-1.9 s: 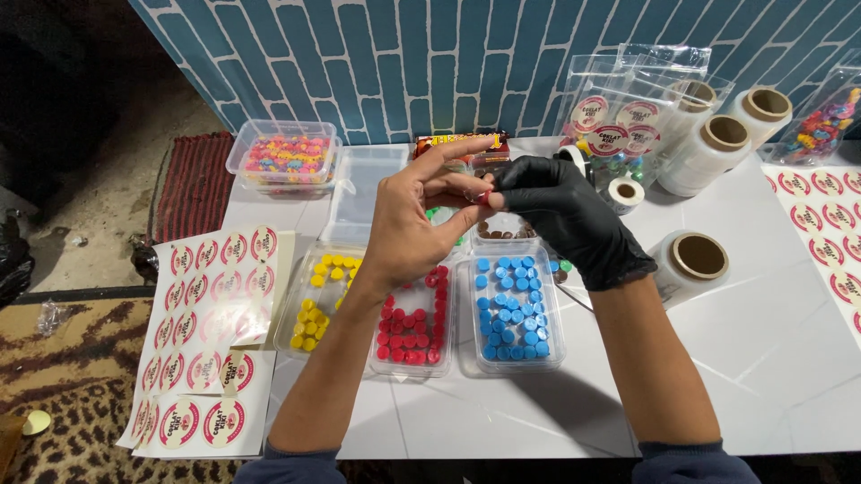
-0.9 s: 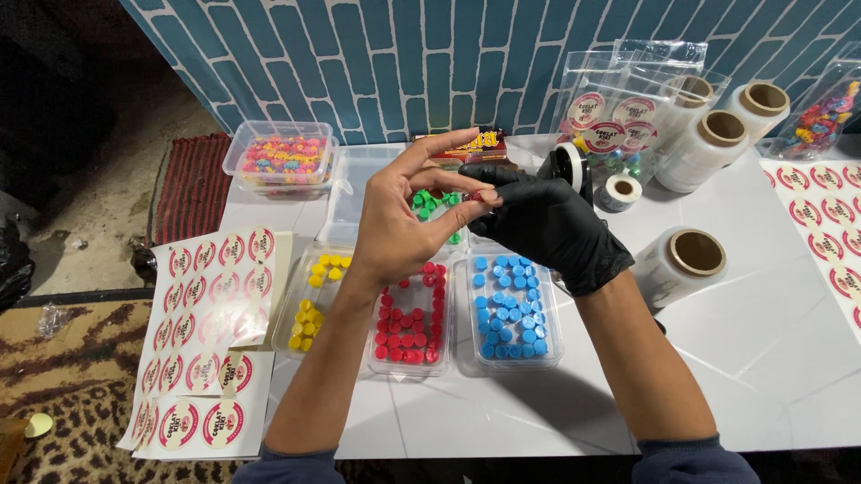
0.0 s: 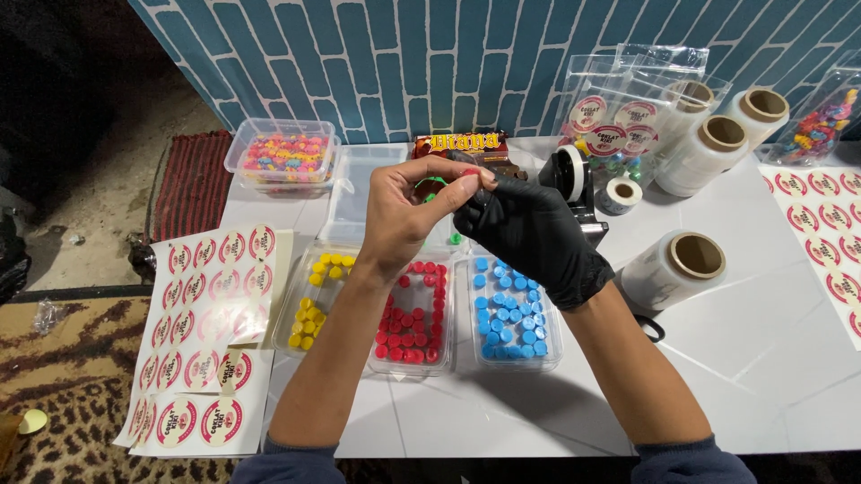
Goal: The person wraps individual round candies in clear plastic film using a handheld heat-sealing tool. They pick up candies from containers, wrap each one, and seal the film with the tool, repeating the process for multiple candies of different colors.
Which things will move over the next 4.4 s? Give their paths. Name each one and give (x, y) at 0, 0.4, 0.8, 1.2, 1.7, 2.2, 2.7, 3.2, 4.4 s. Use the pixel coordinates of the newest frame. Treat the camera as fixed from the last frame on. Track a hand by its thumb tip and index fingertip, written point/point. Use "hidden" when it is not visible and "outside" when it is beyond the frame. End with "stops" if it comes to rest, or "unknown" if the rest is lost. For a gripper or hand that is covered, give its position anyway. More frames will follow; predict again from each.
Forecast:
red round candy in clear film: (471, 175) (451, 165) (457, 170) (465, 170) (473, 168) (470, 166) (471, 171) (474, 173) (474, 166)
left hand: (489, 179)/(489, 169) (457, 160)/(460, 164) (461, 169)/(458, 178) (466, 169)/(465, 182) (477, 166)/(477, 176) (476, 162)/(475, 168) (473, 171)/(469, 178) (482, 179)/(476, 176) (478, 172)/(476, 153)
right hand: (478, 175)/(459, 171) (455, 195)/(489, 137) (471, 199)/(463, 186) (465, 194)/(467, 180) (474, 180)/(482, 173) (471, 187)/(492, 163) (484, 187)/(477, 180) (493, 192)/(478, 183) (487, 164)/(489, 166)

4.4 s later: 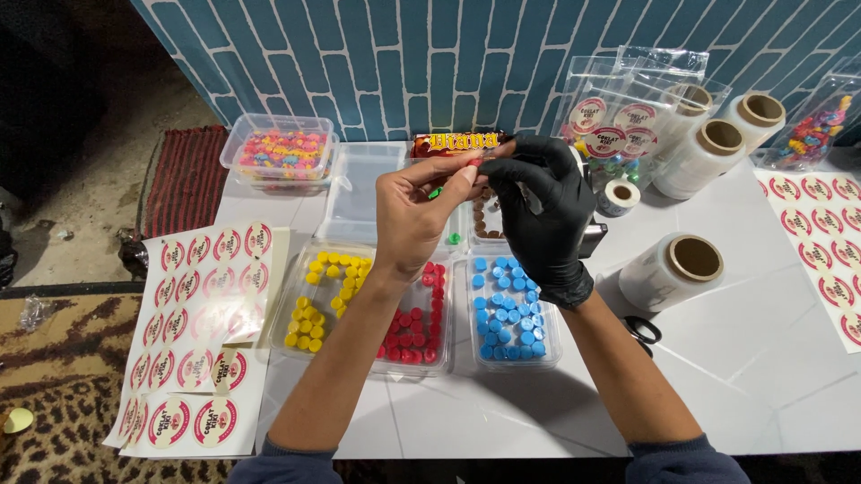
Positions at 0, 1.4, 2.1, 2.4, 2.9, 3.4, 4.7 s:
red round candy in clear film: (475, 165) (481, 165) (479, 175) (479, 180) (482, 186) (485, 181) (467, 160)
left hand: (479, 171)/(477, 152) (486, 171)/(483, 148) (477, 173)/(477, 160) (472, 178)/(478, 168) (478, 187)/(490, 177) (480, 186)/(483, 172) (473, 171)/(468, 144)
right hand: (488, 163)/(490, 165) (520, 138)/(507, 141) (486, 168)/(490, 160) (480, 198)/(489, 152) (477, 197)/(486, 168) (490, 179)/(498, 161) (483, 170)/(476, 156)

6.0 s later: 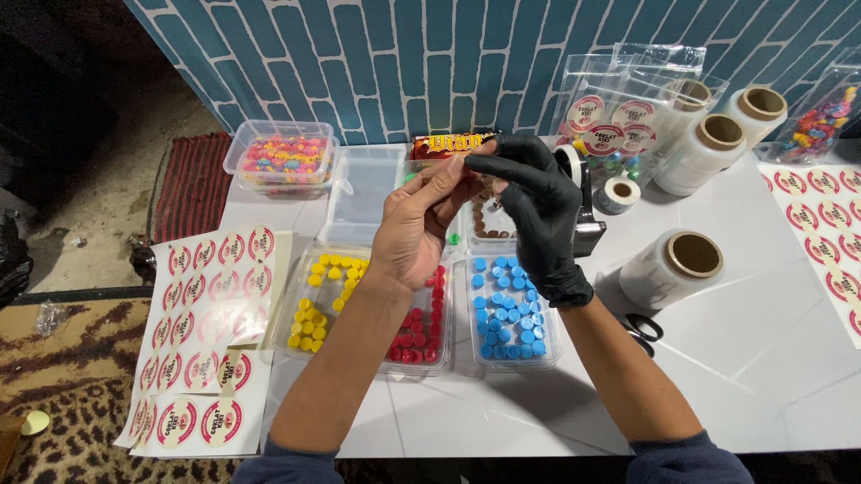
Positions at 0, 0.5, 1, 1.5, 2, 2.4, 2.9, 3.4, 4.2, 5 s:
red round candy in clear film: (461, 160) (466, 164) (466, 166) (482, 173) (484, 176) (485, 178) (480, 178) (486, 180) (499, 180) (501, 171)
left hand: (459, 158)/(464, 158) (460, 161)/(460, 160) (460, 160)/(462, 160) (463, 169)/(478, 169) (483, 181)/(474, 163) (481, 182)/(476, 163) (472, 181)/(476, 166) (479, 181)/(482, 165) (490, 180)/(501, 156) (490, 176)/(500, 156)
right hand: (497, 177)/(477, 154) (456, 179)/(474, 156) (456, 177)/(473, 151) (481, 179)/(487, 153) (481, 181)/(480, 157) (484, 173)/(479, 158) (487, 170)/(484, 155) (511, 164)/(516, 145) (589, 211)/(597, 213) (600, 208)/(606, 207)

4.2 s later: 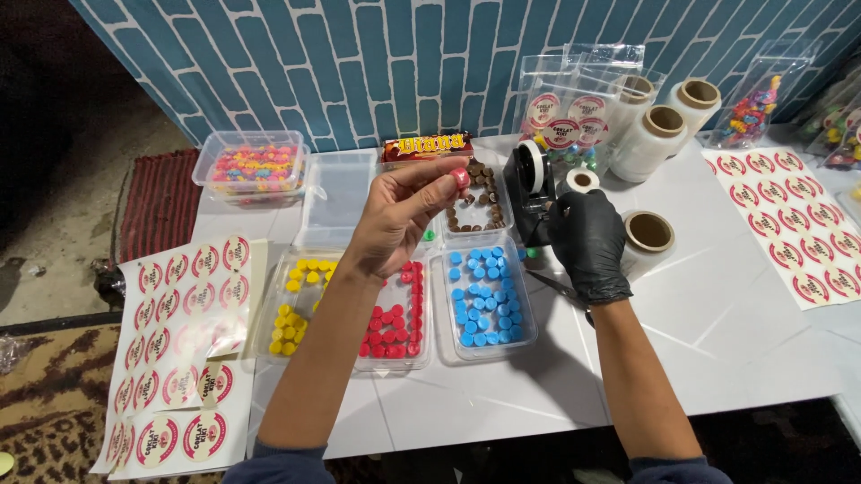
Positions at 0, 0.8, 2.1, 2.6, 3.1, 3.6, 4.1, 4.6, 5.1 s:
red round candy in clear film: (460, 179) (461, 171) (465, 175) (463, 177) (480, 191) (500, 206) (511, 216) stops
small piece of clear tape: hidden hidden (559, 214) (559, 215) (533, 215) (532, 216) (519, 219) stops
left hand: (451, 179)/(460, 157) (452, 176)/(460, 157) (456, 178)/(462, 160) (456, 180)/(462, 162) (477, 189)/(482, 173) (499, 206)/(499, 191) (512, 219)/(510, 203) (513, 218)/(512, 204) (523, 225)/(517, 209)
right hand: (550, 206)/(558, 208) (560, 203)/(565, 201) (568, 223)/(580, 210) (576, 226)/(581, 215) (530, 212)/(541, 197) (531, 212)/(533, 207) (521, 214)/(526, 205) (516, 214)/(524, 205) (511, 219)/(522, 205)

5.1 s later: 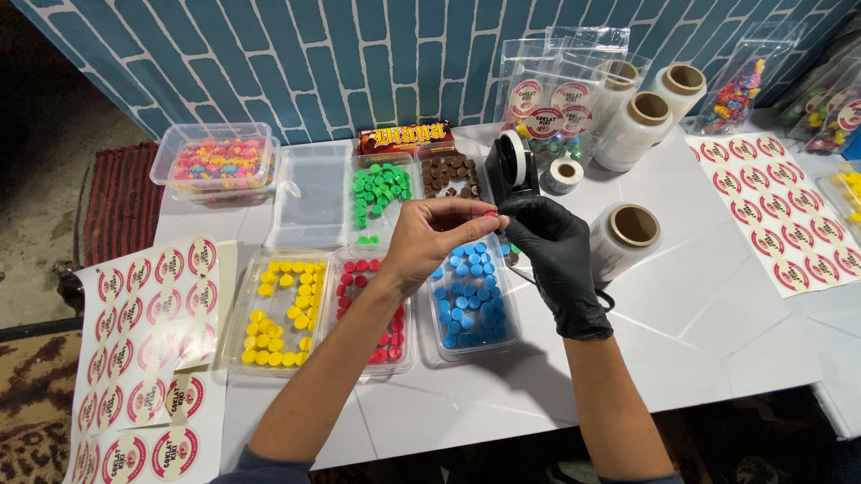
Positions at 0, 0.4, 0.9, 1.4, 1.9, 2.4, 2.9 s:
red round candy in clear film: (492, 216) (493, 218) (498, 219) (497, 222) (497, 229) (496, 228) (498, 237)
left hand: (503, 224)/(497, 206) (498, 223)/(494, 208) (497, 217)/(502, 205) (491, 215)/(494, 193) (496, 227)/(496, 215) (493, 226)/(496, 216) (491, 232)/(494, 228)
right hand: (491, 215)/(503, 201) (499, 218)/(514, 189) (496, 228)/(512, 189) (500, 225)/(500, 218) (500, 223)/(499, 209) (492, 231)/(493, 197) (485, 244)/(494, 225)

